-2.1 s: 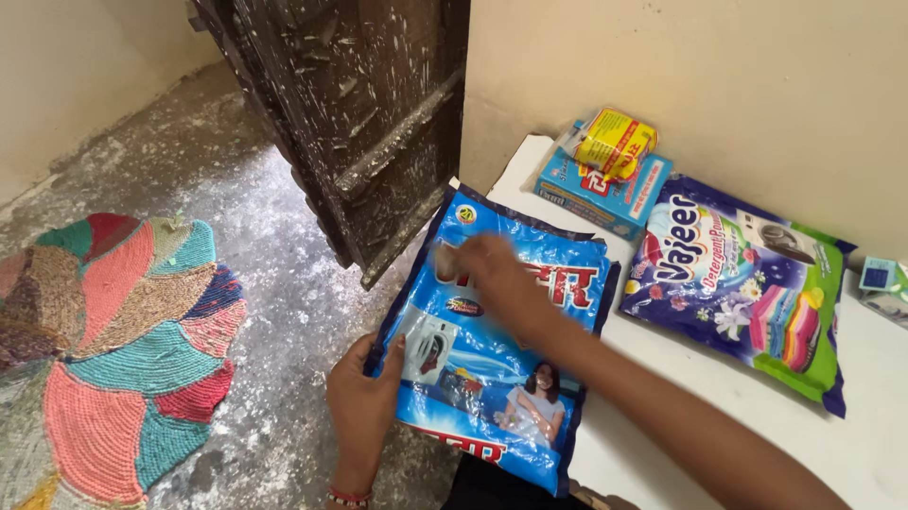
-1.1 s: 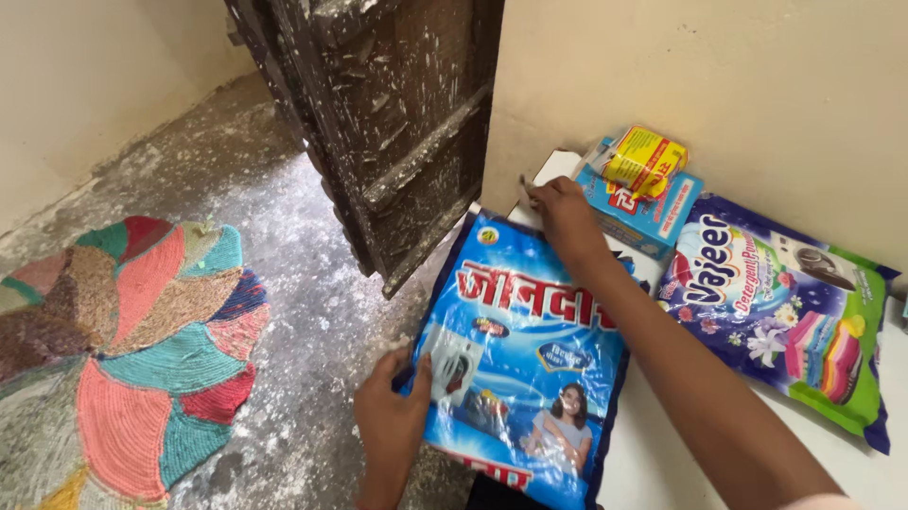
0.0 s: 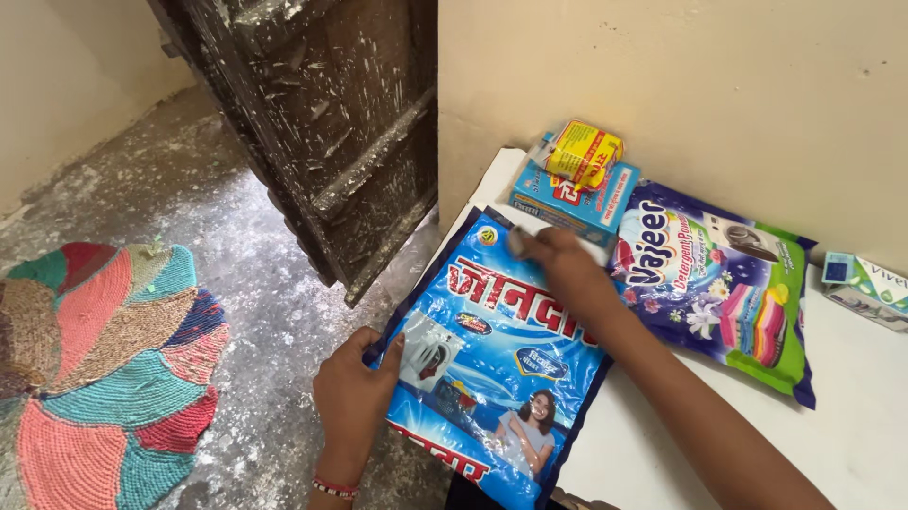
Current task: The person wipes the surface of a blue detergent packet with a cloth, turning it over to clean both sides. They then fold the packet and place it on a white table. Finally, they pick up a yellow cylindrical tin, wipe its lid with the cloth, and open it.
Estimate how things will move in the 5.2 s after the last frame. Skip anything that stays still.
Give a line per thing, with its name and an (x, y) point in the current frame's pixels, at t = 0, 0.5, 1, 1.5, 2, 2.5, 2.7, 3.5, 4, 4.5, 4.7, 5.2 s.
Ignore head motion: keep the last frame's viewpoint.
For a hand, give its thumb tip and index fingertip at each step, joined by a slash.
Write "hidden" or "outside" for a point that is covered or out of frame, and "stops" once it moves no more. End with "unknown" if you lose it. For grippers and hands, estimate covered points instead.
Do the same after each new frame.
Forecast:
blue Jandar detergent packet: (494, 361) (491, 364) (471, 323) (479, 344) (473, 339) (474, 335) (473, 335) (480, 338) (473, 337) (465, 340) (466, 345) (472, 340)
small beige cloth: (521, 244) (544, 233) (585, 286) (487, 363) (468, 362) (514, 323) (480, 366) (522, 311) (517, 310) (488, 360) (484, 390) (492, 363)
left hand: (399, 339)/(382, 349) (394, 343)/(376, 355) (371, 345)/(367, 368) (439, 331)/(426, 305) (460, 339)/(455, 318) (460, 340)/(454, 320) (459, 340)/(454, 319) (461, 342)/(457, 320) (454, 338)/(450, 316) (451, 338)/(443, 319) (431, 331)/(422, 312) (351, 388)/(354, 384)
right hand: (537, 259)/(517, 245) (550, 249)/(540, 235) (596, 303)/(591, 280) (515, 380)/(498, 353) (504, 382)/(481, 354) (539, 345)/(520, 323) (510, 387)/(489, 363) (542, 330)/(529, 310) (539, 332)/(525, 308) (516, 381)/(504, 361) (511, 403)/(492, 385) (520, 376)/(502, 360)

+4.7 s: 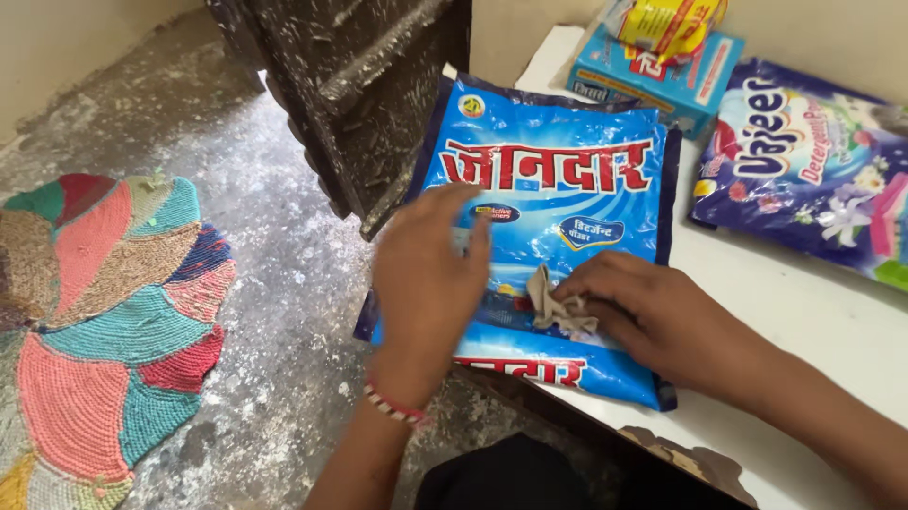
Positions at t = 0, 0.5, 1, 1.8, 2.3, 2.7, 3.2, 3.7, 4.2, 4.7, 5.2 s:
blue Jandar detergent packet: (532, 238) (533, 239) (585, 269) (578, 267) (581, 264) (583, 268) (569, 268) (584, 255) (586, 274) (579, 271) (576, 273)
small beige cloth: (553, 302) (559, 273) (426, 269) (405, 267) (416, 264) (438, 240) (506, 107) (486, 150) (490, 117) (504, 115) (498, 117)
left hand: (483, 219)/(470, 193) (373, 299)/(376, 298) (406, 301)/(410, 297) (408, 299)/(393, 302) (410, 296)/(392, 303) (408, 297)/(390, 303) (402, 298)/(385, 302) (488, 258)/(509, 208) (502, 253)/(503, 229) (521, 214)/(508, 144) (519, 217)/(503, 166)
right hand: (592, 319)/(565, 295) (598, 289)/(573, 268) (466, 273)/(445, 261) (455, 265)/(433, 258) (473, 272)/(439, 264) (491, 239)/(453, 230) (536, 133)/(519, 123) (523, 167)/(501, 156) (540, 154)/(499, 132) (556, 144)/(517, 124) (549, 142)/(508, 123)

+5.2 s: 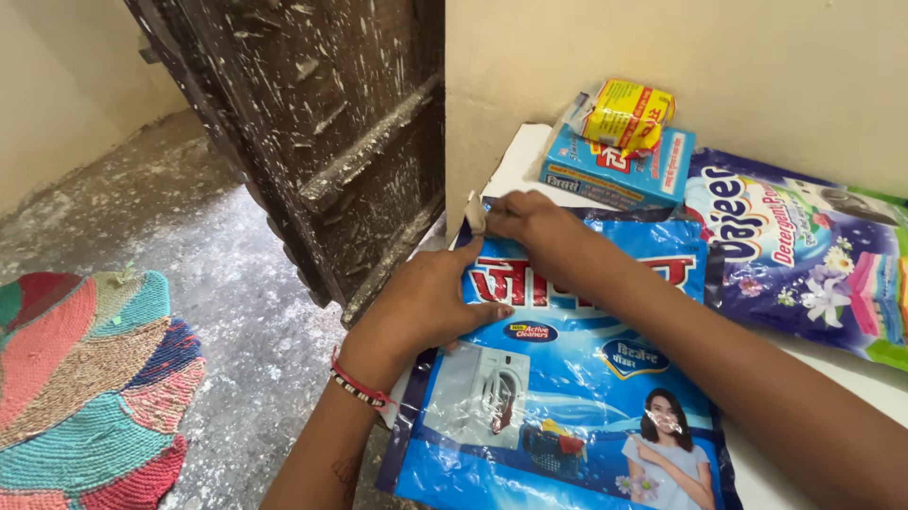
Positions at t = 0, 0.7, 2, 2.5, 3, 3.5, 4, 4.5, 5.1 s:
blue Jandar detergent packet: (567, 368) (565, 366) (560, 378) (562, 375) (566, 377) (565, 377) (566, 374) (533, 376) (537, 366)
small beige cloth: (477, 217) (501, 185) (615, 212) (563, 228) (569, 230) (569, 228) (585, 226) (525, 307) (545, 222)
left hand: (505, 315)/(485, 264) (500, 314)/(477, 243) (487, 286)/(500, 255) (500, 278)/(495, 267) (498, 281)/(491, 276) (491, 276)/(485, 271) (469, 269)/(475, 265) (522, 332)/(521, 249) (537, 335)/(510, 244)
right hand: (526, 237)/(487, 221) (534, 211)/(504, 190) (611, 211)/(606, 208) (574, 227)/(556, 223) (570, 232)/(554, 226) (583, 244)/(559, 237) (607, 232)/(597, 230) (560, 329)/(540, 304) (572, 249)/(550, 231)

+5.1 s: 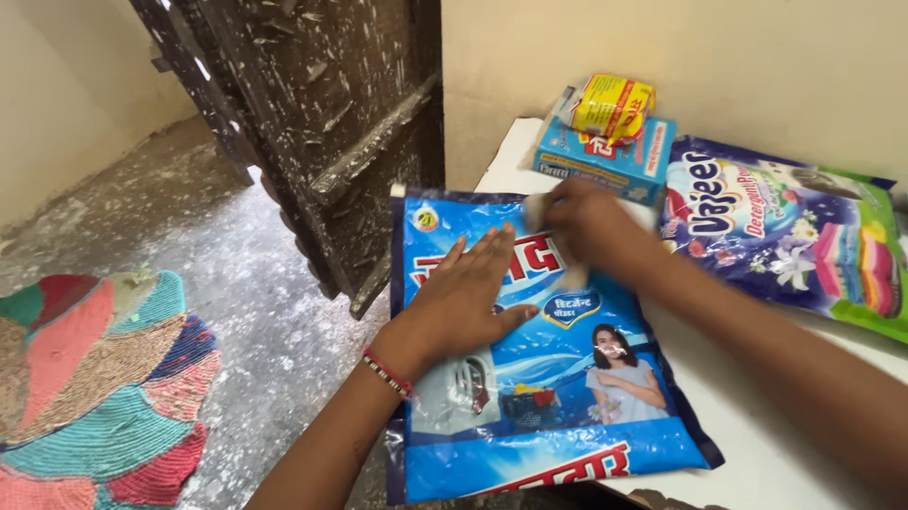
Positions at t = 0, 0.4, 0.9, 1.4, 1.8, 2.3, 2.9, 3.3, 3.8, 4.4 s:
blue Jandar detergent packet: (532, 343) (496, 295) (512, 285) (509, 296) (499, 297) (503, 299) (499, 307) (499, 305) (585, 183) (512, 319)
small beige cloth: (538, 213) (548, 314) (495, 410) (623, 315) (540, 312) (536, 313) (658, 280) (497, 392) (609, 298) (746, 184)
left hand: (531, 313)/(506, 232) (522, 270)/(509, 209) (473, 447)/(480, 407) (461, 451)/(482, 410) (487, 480)/(507, 447) (489, 480)/(511, 448) (480, 481)/(495, 450) (504, 485)/(522, 457) (423, 313)/(319, 247) (420, 326)/(400, 297)
right hand: (563, 237)/(542, 221) (608, 332)/(565, 302) (567, 448)/(514, 406) (700, 363)/(643, 322) (575, 341)/(545, 315) (586, 338)/(547, 321) (679, 293)/(682, 275) (581, 459)/(527, 393) (754, 250)/(724, 253) (744, 181)/(720, 169)

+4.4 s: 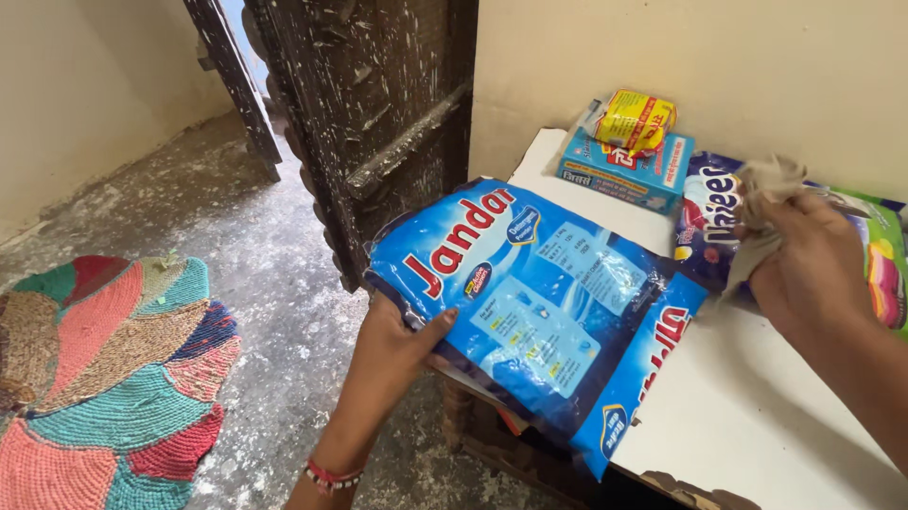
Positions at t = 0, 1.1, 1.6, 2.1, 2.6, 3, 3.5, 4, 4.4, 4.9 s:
blue Jandar detergent packet: (539, 312) (547, 322) (559, 317) (575, 331) (572, 337) (574, 334) (574, 332) (575, 333) (548, 319) (553, 314)
small beige cloth: (766, 198) (489, 285) (428, 310) (445, 272) (498, 196) (520, 181) (541, 287) (533, 404) (576, 336) (563, 400)
left hand: (453, 313)/(434, 286) (552, 395)/(545, 386) (560, 397)/(552, 390) (545, 365)/(524, 371) (534, 357)/(511, 359) (535, 358)/(510, 357) (524, 353)/(505, 359) (521, 351)/(501, 356) (498, 332)/(480, 338) (536, 420)/(534, 399)
right hand: (764, 195)/(742, 184) (539, 291)/(513, 290) (487, 311)/(462, 301) (485, 289)/(468, 272) (523, 220)/(502, 209) (534, 208)/(511, 192) (574, 312)/(561, 296) (590, 403)/(562, 388) (626, 375)/(599, 353) (611, 396)/(593, 385)

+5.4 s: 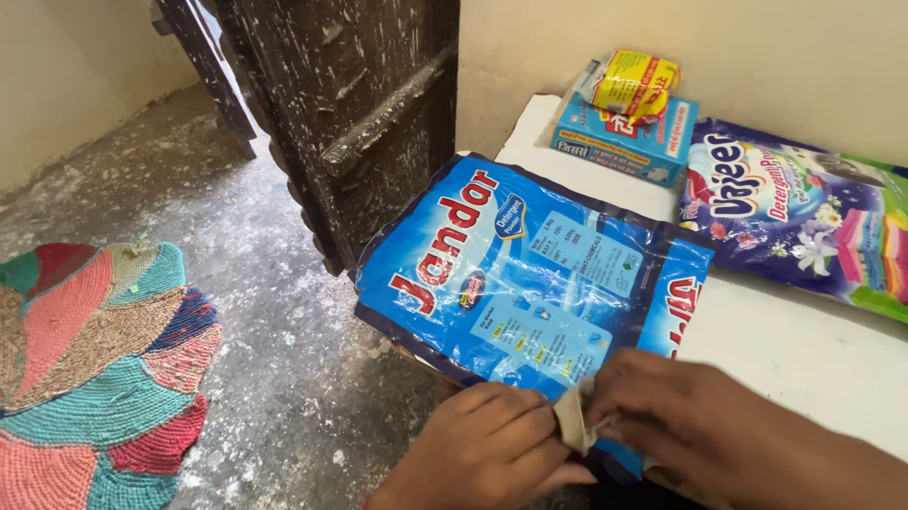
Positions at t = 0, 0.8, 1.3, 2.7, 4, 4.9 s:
blue Jandar detergent packet: (533, 295) (511, 294) (499, 293) (507, 299) (500, 297) (509, 308)
small beige cloth: (575, 417) (682, 301) (636, 251) (571, 171) (629, 241) (678, 241)
left hand: (578, 470)/(568, 426) (549, 445)/(562, 410) (569, 457)/(610, 428) (565, 453)/(602, 437) (570, 463)/(602, 440) (494, 441)/(484, 406)
right hand: (626, 420)/(614, 406) (689, 331)/(668, 314) (665, 286)/(649, 273) (591, 190)/(578, 187) (651, 251)/(632, 230) (721, 257)/(718, 241)

